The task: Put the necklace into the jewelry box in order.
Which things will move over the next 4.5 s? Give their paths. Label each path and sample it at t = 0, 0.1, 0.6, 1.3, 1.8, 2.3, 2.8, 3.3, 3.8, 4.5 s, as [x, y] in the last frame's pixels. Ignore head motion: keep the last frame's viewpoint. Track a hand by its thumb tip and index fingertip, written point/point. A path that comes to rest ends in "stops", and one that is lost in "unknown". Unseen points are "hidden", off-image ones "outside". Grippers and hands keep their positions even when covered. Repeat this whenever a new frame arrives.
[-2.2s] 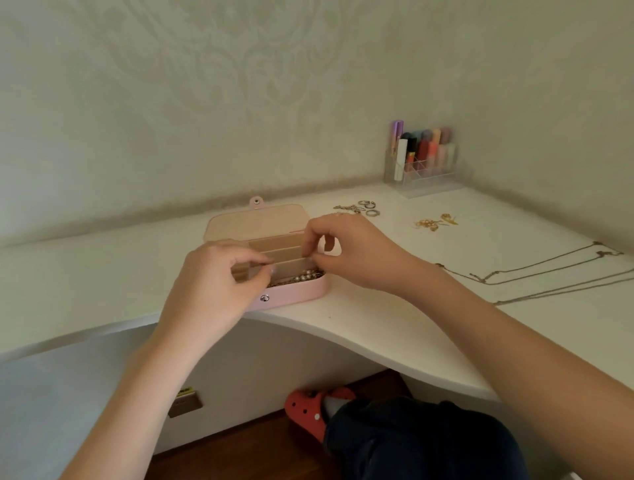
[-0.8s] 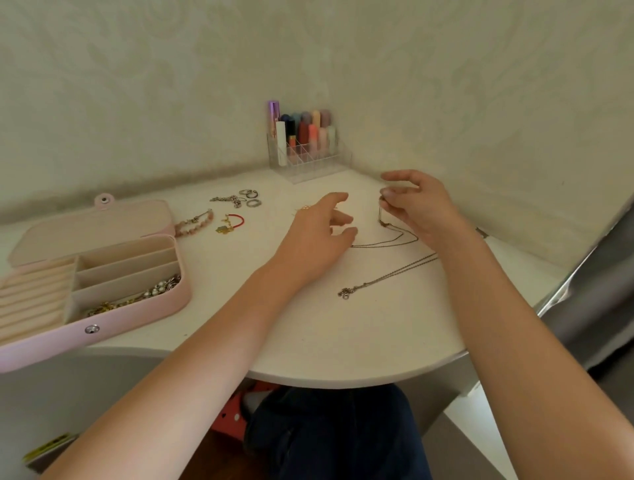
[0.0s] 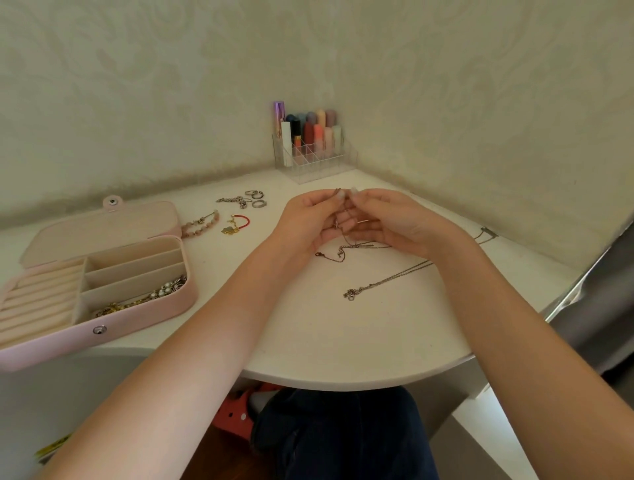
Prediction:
thin chain necklace: [347, 238] [344, 235] [329, 234] [336, 238] [345, 230] [356, 200] [268, 178] [93, 209] [66, 254] [28, 324]
left hand: [345, 196]/[355, 196] [339, 194]/[353, 191] [299, 187]/[314, 181] [321, 196]/[329, 193] [338, 212]/[349, 194] [338, 203]/[348, 212] [262, 165]/[273, 183] [149, 237]/[162, 240] [99, 291]/[100, 299] [103, 286]/[90, 281]
right hand: [347, 192]/[336, 208] [340, 207]/[333, 210] [348, 206]/[358, 211] [323, 219]/[324, 207] [341, 195]/[343, 185] [396, 160]/[410, 154] [303, 216]/[279, 217] [285, 167]/[298, 150] [223, 190]/[210, 189] [175, 244]/[151, 261]

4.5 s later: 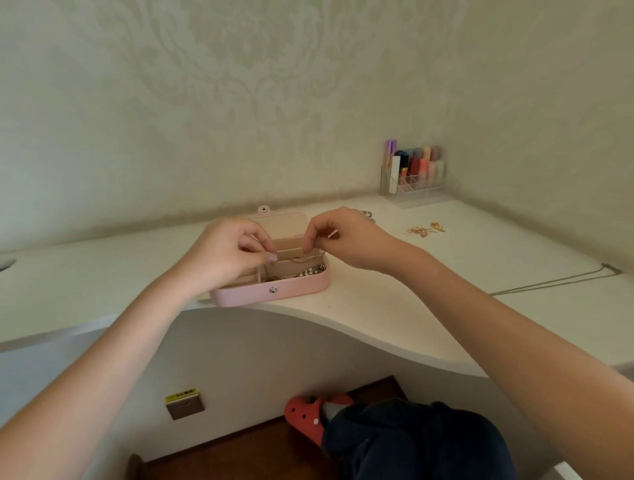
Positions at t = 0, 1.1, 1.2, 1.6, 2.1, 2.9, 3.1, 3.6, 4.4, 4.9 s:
dark chain necklace with pendant: [540, 285] [540, 285] [540, 285] [540, 285] [538, 283] [487, 281] [462, 246] [348, 210] [342, 233] [330, 219]
left hand: [276, 261]/[273, 256] [305, 259]/[309, 255] [303, 253]/[305, 254] [324, 237]/[332, 238] [500, 308]/[511, 290] [480, 271]/[457, 227] [459, 263]/[468, 254] [301, 223]/[314, 236] [270, 276]/[280, 278] [333, 244]/[335, 233]
right hand: [320, 240]/[306, 249] [423, 237]/[415, 236] [423, 238]/[416, 236] [450, 227]/[440, 225] [605, 277]/[594, 276] [486, 245]/[460, 235] [450, 218]/[437, 204] [412, 192]/[389, 189] [380, 198]/[363, 191] [338, 194]/[336, 178]

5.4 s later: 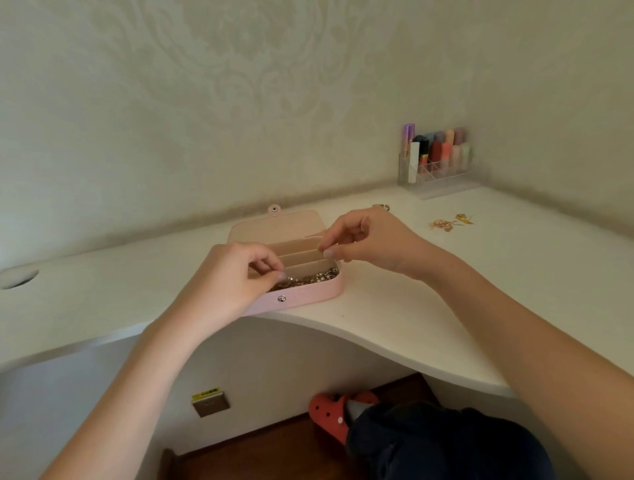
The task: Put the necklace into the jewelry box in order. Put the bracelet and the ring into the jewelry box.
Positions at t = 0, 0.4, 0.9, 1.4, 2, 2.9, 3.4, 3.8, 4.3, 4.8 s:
dark chain necklace with pendant: [303, 263] [305, 278] hidden hidden hidden hidden hidden hidden hidden hidden
red cord bracelet with gold charm: hidden hidden hidden [371, 237] [317, 204] [312, 264] [326, 261] [326, 261] [326, 261] hidden
pink bead bracelet: [340, 230] [340, 230] [340, 230] [340, 230] [340, 230] [340, 230] [340, 230] [340, 232] [295, 220] [311, 260]
left hand: [282, 275]/[287, 277] [284, 275]/[289, 262] [284, 255]/[279, 246] [311, 196]/[315, 194] [322, 205]/[327, 193] [297, 264]/[298, 259] [268, 232]/[275, 231] [270, 235]/[275, 233] [293, 234]/[291, 215] [297, 267]/[304, 263]
right hand: [326, 256]/[322, 247] [321, 270]/[313, 266] [343, 226]/[334, 214] [359, 224]/[369, 233] [322, 184]/[324, 174] [324, 256]/[320, 256] [382, 207]/[374, 199] [345, 222]/[345, 225] [307, 207]/[310, 208] [323, 257]/[326, 254]

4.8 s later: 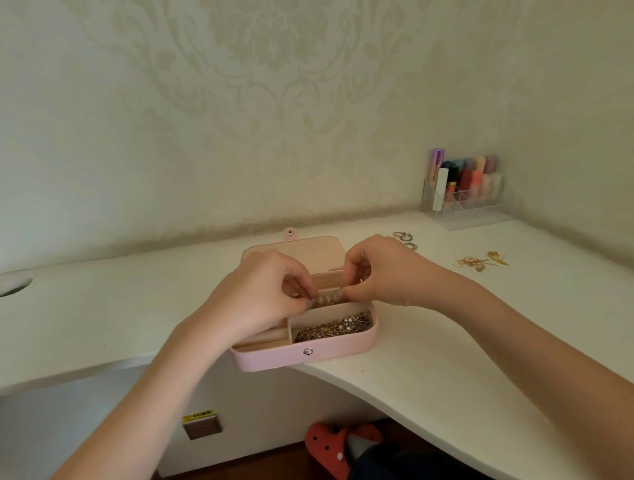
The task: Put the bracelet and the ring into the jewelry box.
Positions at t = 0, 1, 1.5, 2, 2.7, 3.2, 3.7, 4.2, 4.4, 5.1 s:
silver chain bracelet: [377, 239] [377, 239] [376, 242] [351, 233] [320, 243] [328, 294] [335, 301] [336, 301] [335, 301] [364, 285]
left hand: [311, 304]/[320, 300] [309, 260]/[306, 257] [305, 260]/[308, 256] [337, 234]/[334, 219] [301, 232]/[299, 232] [306, 285]/[309, 287] [318, 317]/[319, 314] [311, 315]/[318, 314] stops
right hand: [341, 294]/[345, 291] [376, 229]/[365, 226] [385, 241]/[370, 238] [349, 202]/[342, 187] [346, 242]/[339, 223] [357, 282]/[336, 278] [352, 305]/[356, 300] [355, 307]/[366, 304] [355, 307]/[366, 305] [351, 274]/[351, 288]

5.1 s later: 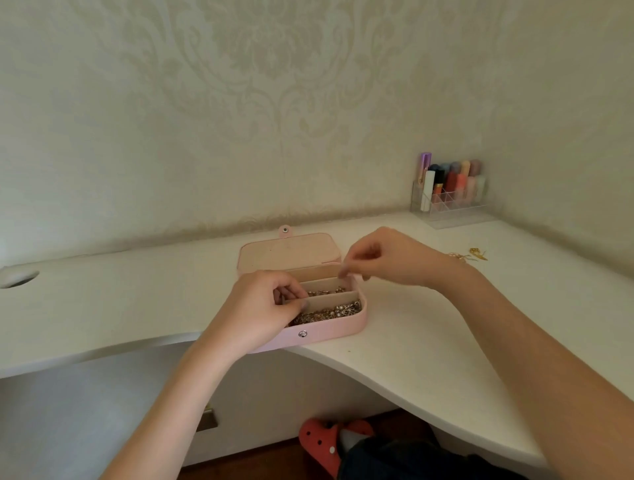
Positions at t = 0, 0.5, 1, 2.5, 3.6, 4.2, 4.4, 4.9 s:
pink jewelry box: [297, 294] [297, 294] [297, 294] [327, 275] stops
silver ring: hidden [397, 242] [396, 242] [354, 266] stops
silver ring: [395, 234] [395, 234] hidden [396, 237] [404, 241] [380, 214] [374, 213] [368, 217]
thin silver ring: [388, 231] [388, 231] [388, 231] [393, 234] [405, 240] [380, 215] [373, 214] [366, 219]
left hand: [304, 301]/[310, 302] [321, 292]/[330, 292] [332, 272]/[342, 266] [299, 232]/[276, 213] [298, 229]/[295, 218] [397, 234]/[380, 204] [390, 230]/[376, 206] [377, 230]/[371, 212]
right hand: [340, 265]/[341, 278] [495, 246]/[485, 238] [401, 235]/[396, 231] [399, 234]/[401, 239] [406, 221]/[399, 214] [382, 209]/[391, 198] [378, 208]/[387, 198] [374, 215]/[377, 206]

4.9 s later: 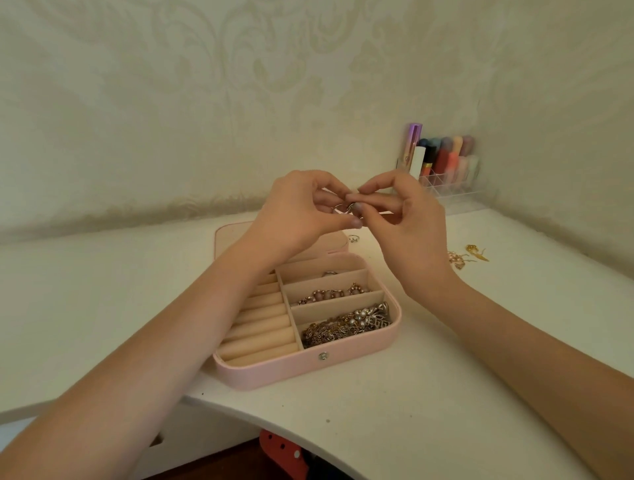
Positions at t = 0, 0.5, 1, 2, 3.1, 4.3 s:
thin silver ring: [347, 209] [341, 212] [313, 193] [348, 213] [309, 276] [309, 276]
left hand: [360, 225]/[353, 199] [355, 231]/[352, 203] [334, 205]/[325, 182] [366, 236]/[364, 156] [327, 228]/[342, 230] [317, 217]/[330, 219]
right hand: [358, 203]/[362, 191] [358, 205]/[361, 193] [349, 216]/[347, 201] [350, 214]/[350, 211] [361, 238]/[351, 240] [341, 211]/[338, 255]

